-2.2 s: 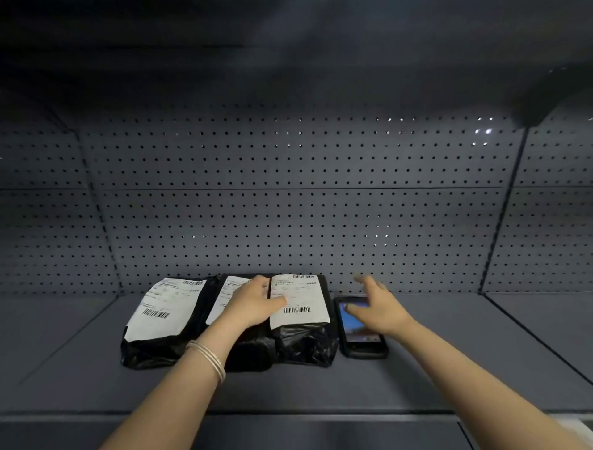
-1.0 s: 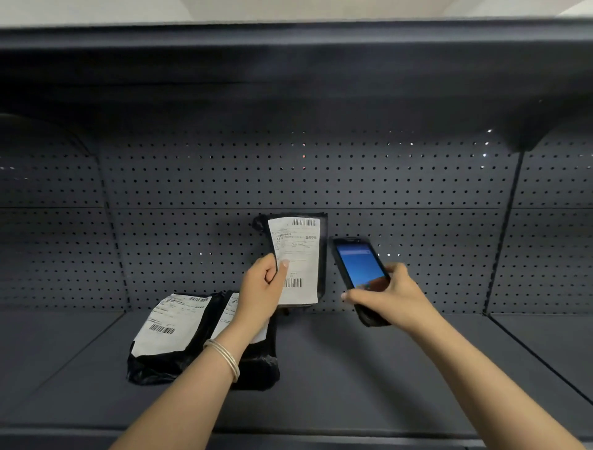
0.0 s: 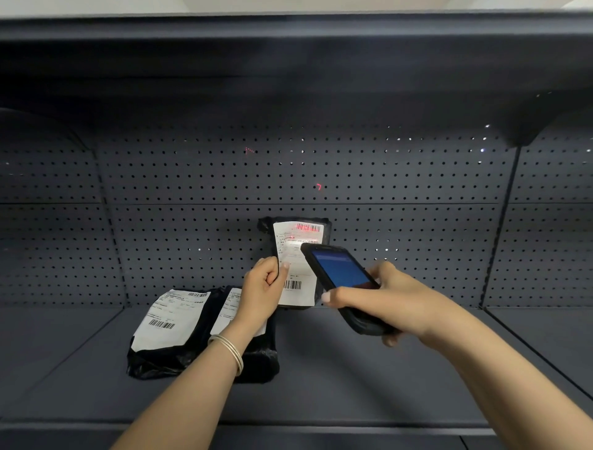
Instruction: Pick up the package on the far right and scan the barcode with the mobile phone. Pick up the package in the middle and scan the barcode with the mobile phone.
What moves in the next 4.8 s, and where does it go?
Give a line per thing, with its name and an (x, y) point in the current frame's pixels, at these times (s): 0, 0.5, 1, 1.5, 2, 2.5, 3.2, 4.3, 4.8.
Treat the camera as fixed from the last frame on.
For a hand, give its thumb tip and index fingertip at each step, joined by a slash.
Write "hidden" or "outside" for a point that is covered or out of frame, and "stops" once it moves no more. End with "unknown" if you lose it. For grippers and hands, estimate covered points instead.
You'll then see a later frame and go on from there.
black package with white label: (298, 263) (297, 264) (297, 266) (300, 283) (309, 327) (305, 339) stops
boxy black package with white label: (246, 338) (246, 338) (246, 338) (246, 338) (246, 338) (233, 332) (203, 282) (219, 274) (238, 322)
black mobile phone: (347, 287) (353, 287) (354, 292) (354, 282) (352, 287) (326, 286) (262, 286) (276, 276) (286, 278)
left hand: (284, 264)/(268, 282) (283, 265)/(268, 283) (284, 265)/(270, 284) (287, 274)/(270, 285) (295, 301)/(281, 300) (227, 304)/(204, 314) (214, 270)/(211, 288) (216, 266)/(217, 278) (228, 291)/(211, 305)
right hand: (322, 299)/(353, 289) (330, 300)/(358, 291) (333, 303)/(362, 297) (331, 295)/(363, 278) (333, 298)/(365, 281) (308, 299)/(342, 278) (242, 301)/(282, 286) (253, 290)/(294, 282) (265, 286)/(300, 280)

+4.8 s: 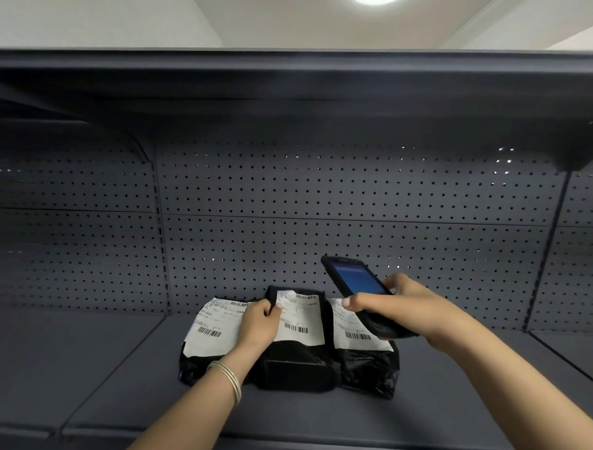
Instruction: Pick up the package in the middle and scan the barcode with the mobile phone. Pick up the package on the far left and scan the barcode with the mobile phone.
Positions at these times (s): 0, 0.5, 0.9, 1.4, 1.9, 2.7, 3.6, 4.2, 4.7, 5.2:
boxy black package with white label: (298, 336) (297, 352) stops
black package with white label: (214, 341) (214, 341) (223, 341) (212, 304) (204, 288) (219, 316) (232, 337) stops
black mobile phone: (367, 295) (357, 299) (290, 316) (262, 310) (254, 304) (280, 299) (354, 301) (436, 323) (425, 355) (420, 362)
left hand: (278, 304)/(266, 318) (245, 305)/(234, 297) (216, 316)/(207, 336) (198, 286)/(201, 295) (186, 284)/(190, 284) (207, 293)/(209, 303) (247, 291)/(234, 275) (351, 292)/(340, 276) (363, 291)/(349, 277) (356, 293)/(343, 279)
right hand: (344, 302)/(370, 297) (332, 309)/(358, 298) (268, 328)/(297, 315) (235, 322)/(273, 310) (222, 317)/(260, 309) (253, 313)/(293, 289) (333, 313)/(363, 295) (418, 333)/(447, 322) (411, 370)/(435, 357) (408, 368)/(435, 353)

